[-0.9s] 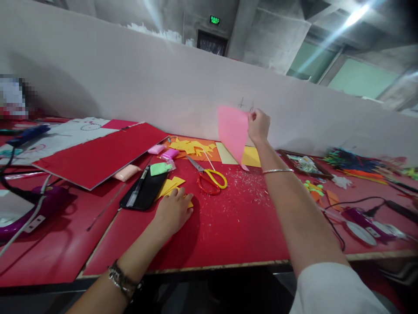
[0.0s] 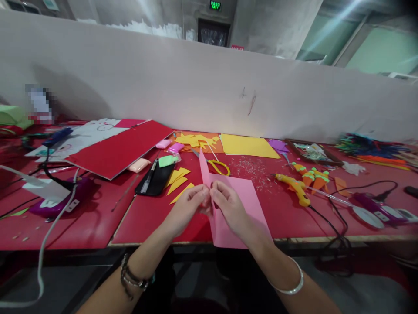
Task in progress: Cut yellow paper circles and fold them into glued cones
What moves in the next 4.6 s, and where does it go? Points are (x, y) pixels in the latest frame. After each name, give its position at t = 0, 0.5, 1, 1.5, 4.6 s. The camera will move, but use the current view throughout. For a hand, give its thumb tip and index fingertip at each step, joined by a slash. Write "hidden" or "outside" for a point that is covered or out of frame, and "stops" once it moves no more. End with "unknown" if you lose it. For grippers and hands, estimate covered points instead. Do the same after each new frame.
pink paper sheet: (239, 202) (238, 203) (239, 202) (204, 207) (225, 253)
pink paper sheet: (239, 202) (239, 203) (239, 202) (240, 201) (249, 145)
left hand: (209, 188)/(205, 203) (209, 186)/(209, 204) (211, 189)/(211, 206) (208, 194)/(207, 202) (188, 233)/(186, 238)
right hand: (207, 190)/(215, 200) (204, 198)/(214, 204) (204, 199)/(215, 204) (215, 208)/(211, 201) (207, 169)/(210, 164)

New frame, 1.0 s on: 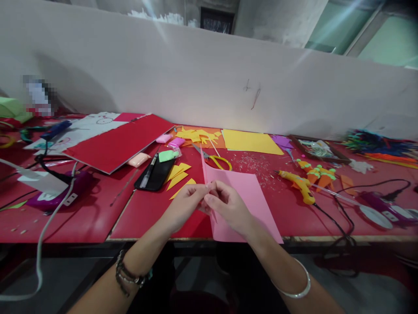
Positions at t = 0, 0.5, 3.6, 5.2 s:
pink paper sheet: (242, 199) (204, 203) (226, 251) (228, 239)
pink paper sheet: (242, 199) (242, 198) (251, 141) (251, 141)
red and yellow scissors: (215, 160) (215, 160) (206, 158) (245, 151)
left hand: (213, 184)/(212, 202) (209, 190)/(208, 198) (188, 230)/(186, 235) (148, 183)/(184, 186)
right hand: (204, 195)/(216, 200) (216, 204)/(213, 197) (209, 164)/(212, 159) (252, 186)/(245, 189)

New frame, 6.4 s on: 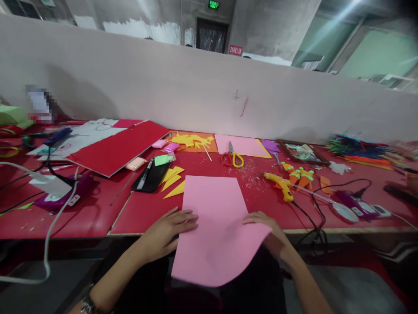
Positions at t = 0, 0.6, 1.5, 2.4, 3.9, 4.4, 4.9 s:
pink paper sheet: (216, 227) (217, 199) stops
left hand: (185, 240)/(200, 228) (186, 207)/(183, 211) (188, 199)/(183, 210) (186, 202)/(182, 213) (186, 203)/(183, 212) (198, 206)/(212, 199) (196, 213)/(201, 200)
right hand: (249, 228)/(243, 226) (242, 205)/(250, 216) (241, 202)/(246, 209) stops

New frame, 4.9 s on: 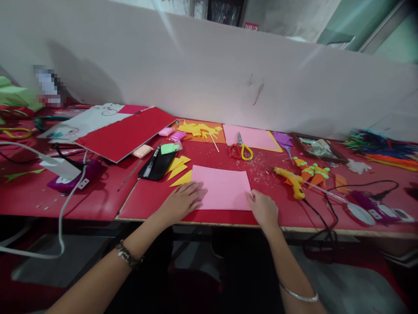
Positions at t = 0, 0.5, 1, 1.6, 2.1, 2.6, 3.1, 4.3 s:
pink paper sheet: (221, 188) (219, 188) (222, 189) (218, 189) (208, 186) (213, 194) (212, 194) (209, 211)
left hand: (202, 204)/(207, 191) (192, 207)/(198, 185) (191, 209)/(197, 185) (196, 202)/(204, 181) (178, 152)/(181, 136) (201, 169)/(205, 166) (203, 172)/(204, 171) (204, 184)/(203, 186)
right hand: (248, 194)/(251, 200) (249, 194)/(252, 197) (209, 227)/(214, 203) (220, 214)/(222, 187) (226, 195)/(218, 191) (244, 171)/(236, 167) (230, 179)/(234, 168) (237, 182)/(231, 175)

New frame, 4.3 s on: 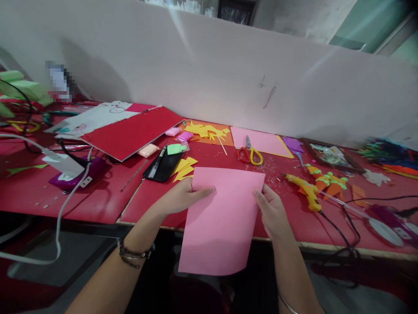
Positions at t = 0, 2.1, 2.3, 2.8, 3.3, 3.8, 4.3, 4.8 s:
pink paper sheet: (220, 220) (224, 235) (223, 235) (224, 225) (220, 211) (220, 212) (216, 216) (211, 263)
left hand: (215, 190)/(213, 191) (222, 192)/(217, 198) (220, 191)/(217, 197) (216, 186)/(215, 191) (214, 185)/(207, 195) (214, 184)/(209, 192) (209, 172)/(202, 171) (233, 201)/(231, 197)
right hand: (251, 189)/(244, 181) (266, 183)/(263, 202) (268, 183)/(260, 198) (260, 185)/(260, 203) (256, 183)/(254, 198) (254, 183)/(256, 200) (247, 184)/(249, 199) (224, 200)/(220, 211)

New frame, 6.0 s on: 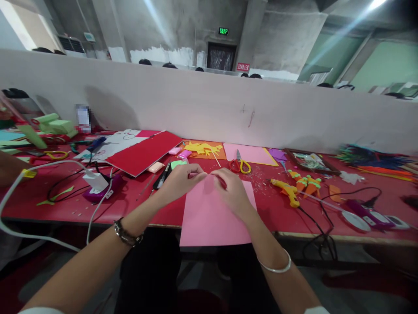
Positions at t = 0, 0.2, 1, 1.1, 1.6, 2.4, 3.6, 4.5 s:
pink paper sheet: (214, 214) (213, 213) (204, 225) (204, 225) (203, 215) (215, 212) (220, 231) (214, 210)
left hand: (206, 175)/(201, 183) (204, 176)/(199, 184) (186, 183)/(182, 190) (185, 186)/(180, 192) (190, 188)/(190, 186) (193, 183)/(192, 189) (224, 196)/(212, 206) (211, 188)/(209, 191)
right hand: (217, 178)/(211, 177) (208, 179)/(206, 183) (248, 196)/(249, 200) (251, 194)/(253, 199) (219, 194)/(220, 200) (226, 191)/(228, 199) (228, 196)/(223, 199) (224, 193)/(226, 197)

